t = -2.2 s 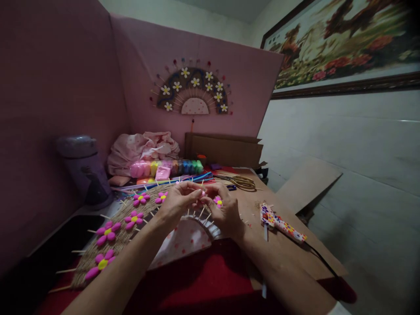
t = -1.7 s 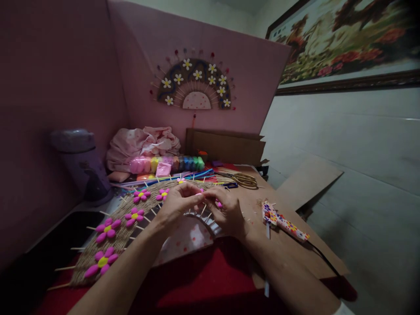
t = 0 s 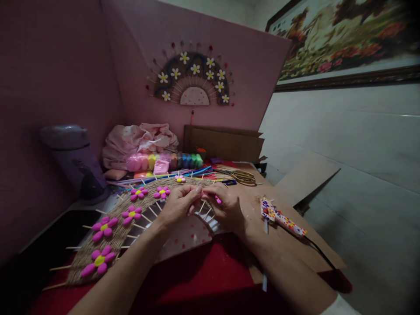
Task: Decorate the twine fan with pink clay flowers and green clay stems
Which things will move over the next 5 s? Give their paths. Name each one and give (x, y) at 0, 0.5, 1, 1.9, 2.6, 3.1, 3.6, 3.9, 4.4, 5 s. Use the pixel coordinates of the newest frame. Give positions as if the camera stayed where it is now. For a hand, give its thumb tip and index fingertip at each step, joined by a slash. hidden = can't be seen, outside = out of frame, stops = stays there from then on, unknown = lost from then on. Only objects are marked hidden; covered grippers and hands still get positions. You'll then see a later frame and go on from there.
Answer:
left hand: (204, 186)/(200, 204) (200, 184)/(196, 195) (201, 185)/(197, 196) (204, 187)/(202, 192) (205, 187)/(201, 202) (204, 187)/(201, 200) (205, 188)/(202, 202) stops
right hand: (206, 198)/(201, 194) (206, 192)/(207, 197) (202, 195)/(203, 192) (211, 185)/(211, 187) (206, 193)/(202, 187) (204, 196)/(203, 192) (205, 195)/(205, 193) stops

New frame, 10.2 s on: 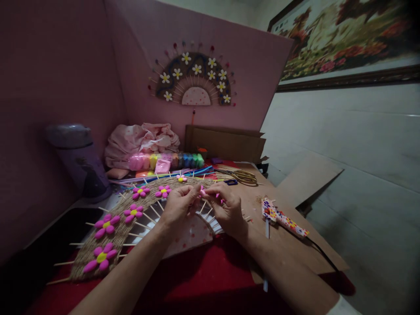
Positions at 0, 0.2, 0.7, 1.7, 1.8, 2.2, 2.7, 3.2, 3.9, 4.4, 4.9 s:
light pink clay petal: (203, 192) (204, 194) (191, 188) (182, 183) stops
left hand: (203, 185)/(200, 198) (205, 187)/(201, 201) (175, 161)/(177, 159) (176, 172)/(182, 173) stops
right hand: (206, 196)/(205, 195) (206, 196)/(204, 196) (192, 188)/(193, 191) (183, 184)/(183, 186) (182, 184)/(183, 185) (179, 184)/(183, 185) (193, 192)/(180, 183) (186, 190)/(178, 185) (186, 190)/(180, 184) (189, 193)/(178, 185) (190, 193)/(181, 185)

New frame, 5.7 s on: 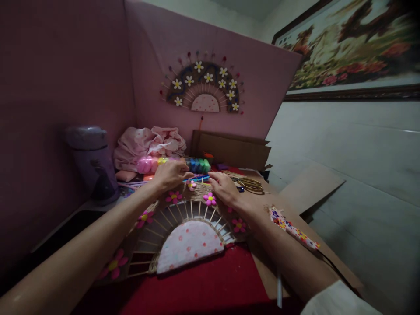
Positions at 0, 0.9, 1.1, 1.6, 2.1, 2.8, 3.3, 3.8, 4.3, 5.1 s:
left hand: (192, 173)/(188, 173) (194, 187)/(187, 185) (194, 187)/(186, 185) (192, 186)/(182, 182) (195, 186)/(184, 186) (197, 184)/(184, 188) (182, 184)/(184, 181) (190, 198)/(188, 198) (179, 192)/(187, 189) (214, 194)/(211, 191)
right hand: (210, 178)/(206, 174) (198, 180)/(198, 174) (198, 176)/(198, 174) (200, 176)/(199, 174) (200, 176)/(199, 174) (199, 177)/(199, 174) (205, 184)/(200, 179) (199, 198)/(190, 191) (203, 195)/(194, 185) (214, 199)/(209, 195)

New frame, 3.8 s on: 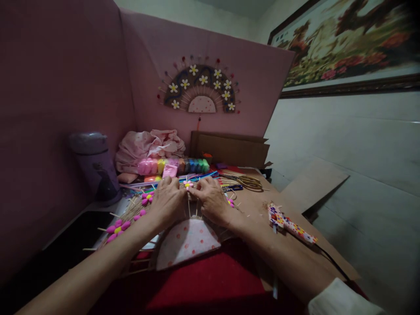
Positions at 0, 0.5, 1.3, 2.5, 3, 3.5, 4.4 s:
small lump of pink clay: hidden hidden (204, 190) (200, 196) (192, 196) hidden hidden
light pink clay petal: hidden hidden hidden hidden (212, 187) (205, 197) (207, 196)
left hand: (188, 197)/(186, 196) (177, 191)/(184, 188) (208, 191)/(206, 188) (205, 194)/(201, 193) (193, 193)/(195, 190) (206, 195)/(205, 202) (205, 197)/(205, 195)
right hand: (197, 196)/(188, 190) (200, 193)/(191, 184) (209, 196)/(204, 192) (207, 199)/(201, 199) (216, 185)/(211, 184) (206, 199)/(206, 200) (209, 196)/(208, 197)

